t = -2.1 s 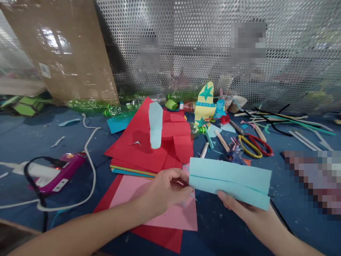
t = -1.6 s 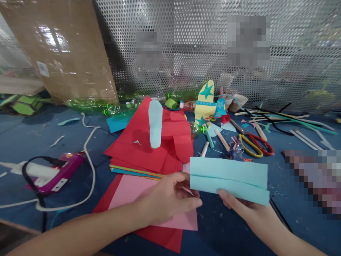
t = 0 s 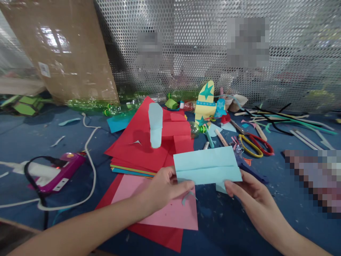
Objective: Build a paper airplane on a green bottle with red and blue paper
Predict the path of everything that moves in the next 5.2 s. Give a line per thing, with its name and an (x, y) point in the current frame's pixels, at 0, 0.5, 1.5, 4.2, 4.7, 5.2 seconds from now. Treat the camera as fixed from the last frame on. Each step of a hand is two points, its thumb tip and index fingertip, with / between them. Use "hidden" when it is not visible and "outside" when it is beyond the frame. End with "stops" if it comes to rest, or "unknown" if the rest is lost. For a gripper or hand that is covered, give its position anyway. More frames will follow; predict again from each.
light blue paper sheet: (207, 167) (203, 168) (208, 191) (196, 168) (211, 171) (209, 165)
yellow and red handled scissors: (250, 140) (250, 140) (250, 140) (245, 183) (250, 180) (251, 175)
left hand: (199, 185)/(196, 180) (195, 176)/(194, 187) (199, 190)/(200, 189) (204, 169)/(203, 162) (220, 174)/(217, 164) (210, 163)/(211, 161)
right hand: (225, 180)/(226, 184) (232, 173)/(226, 184) (220, 182)/(217, 176) (219, 192)/(230, 188) (217, 181)/(232, 179) (224, 171)/(230, 174)

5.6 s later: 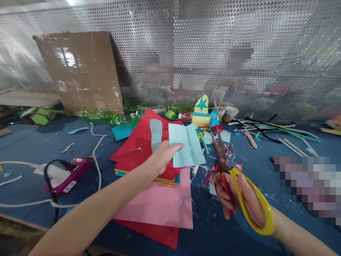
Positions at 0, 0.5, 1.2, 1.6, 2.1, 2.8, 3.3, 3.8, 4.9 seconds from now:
light blue paper sheet: (186, 145) (177, 132) (192, 146) (192, 146) (192, 144) stops
yellow and red handled scissors: (236, 181) (233, 199) (235, 197) (235, 196) (236, 194) (235, 194) (234, 194) stops
left hand: (186, 145)/(188, 145) (175, 132)/(176, 128) (189, 144)/(193, 142) (189, 144)/(194, 142) (189, 144)/(194, 140) (190, 143)/(195, 140) (190, 144)/(194, 140) (189, 144)/(194, 138) (186, 141)/(193, 141)
right hand: (236, 172)/(215, 187) (237, 203)/(221, 211) (224, 212)/(215, 197) (226, 211)/(217, 196) (226, 213)/(215, 198) (231, 214)/(218, 204) (234, 212)/(222, 208) (237, 214)/(224, 205) (230, 205)/(230, 210)

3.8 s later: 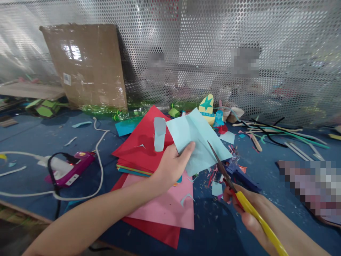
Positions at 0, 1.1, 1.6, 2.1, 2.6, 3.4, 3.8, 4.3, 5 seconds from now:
light blue paper sheet: (197, 142) (196, 142) (201, 147) (203, 149) (202, 149) (202, 148) (205, 155) stops
left hand: (194, 143)/(199, 137) (191, 140)/(198, 141) (197, 146)/(198, 156) (199, 148)/(195, 162) (199, 149)/(196, 162) (198, 148)/(199, 157) (204, 155)/(199, 172) stops
right hand: (243, 218)/(227, 207) (237, 209)/(233, 213) (236, 211)/(225, 207) (238, 209)/(230, 210) (237, 208)/(236, 210) (234, 204)/(235, 210) (234, 207)/(223, 202) (239, 210)/(228, 206) (240, 208)/(237, 207)

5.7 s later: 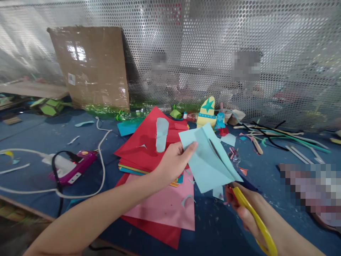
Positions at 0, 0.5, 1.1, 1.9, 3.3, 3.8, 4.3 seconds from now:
light blue paper sheet: (207, 159) (212, 165) (213, 166) (213, 166) hidden (213, 177) (214, 178)
left hand: (200, 143)/(198, 156) (204, 149)/(196, 167) (205, 151)/(197, 169) (205, 151)/(200, 168) unknown
right hand: (237, 211)/(232, 209) (239, 207)/(231, 208) (239, 206)/(235, 210) (241, 207)/(239, 213) (235, 201)/(229, 206) (236, 204)/(223, 196) (235, 202)/(236, 211)

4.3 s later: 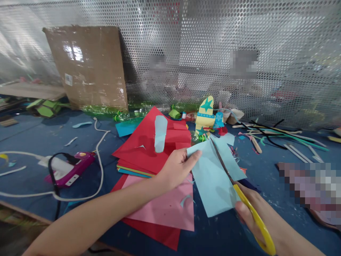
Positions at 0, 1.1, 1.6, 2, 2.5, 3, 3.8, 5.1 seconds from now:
light blue paper sheet: (213, 178) (212, 179) (213, 181) (211, 180) (196, 182) (182, 193) (183, 201) (186, 204)
yellow and red handled scissors: (238, 191) (239, 192) (236, 189) (234, 190) (243, 186) (248, 170) (253, 157) (255, 160)
light blue paper strip: hidden hidden hidden hidden (205, 167) (205, 167) (205, 167) (218, 171)
left hand: (203, 152)/(194, 167) (204, 151)/(201, 167) (205, 154)/(196, 170) (203, 156)/(199, 170) (191, 163)/(195, 154) (189, 168)/(197, 167) (195, 174)/(205, 169) unknown
right hand: (234, 202)/(236, 211) (233, 202)/(224, 202) (232, 201)/(232, 209) (224, 191)/(228, 205) (242, 178)/(231, 191) unknown

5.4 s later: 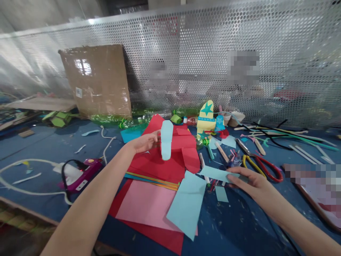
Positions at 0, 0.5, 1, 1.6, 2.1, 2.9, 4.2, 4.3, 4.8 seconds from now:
yellow and red handled scissors: (256, 161) (256, 161) (256, 161) (256, 161) (256, 161) (256, 161) (256, 161) (256, 161) (262, 156)
light blue paper strip: (217, 174) (216, 177) (253, 161) (229, 179) (227, 180) (224, 186) (232, 168) (227, 157) (215, 147)
red and blue paper bottle airplane: (180, 143) (183, 142) (198, 153) (215, 187) (213, 188) (218, 195) (218, 192) stops
left hand: (162, 140)/(167, 136) (166, 154)/(170, 132) (172, 163)/(183, 140) (182, 189)/(203, 161) (180, 190)/(202, 153) (213, 189)/(217, 191) (225, 166)/(222, 170) (222, 158)/(220, 164) (213, 149)/(215, 152)
right hand: (226, 175)/(223, 174) (223, 178)/(221, 178) (263, 166)/(260, 165) (238, 175)/(235, 175) (234, 176)/(230, 176) (231, 182)/(230, 180) (267, 152)/(261, 155) (263, 156)/(264, 157) (258, 157)/(257, 159)

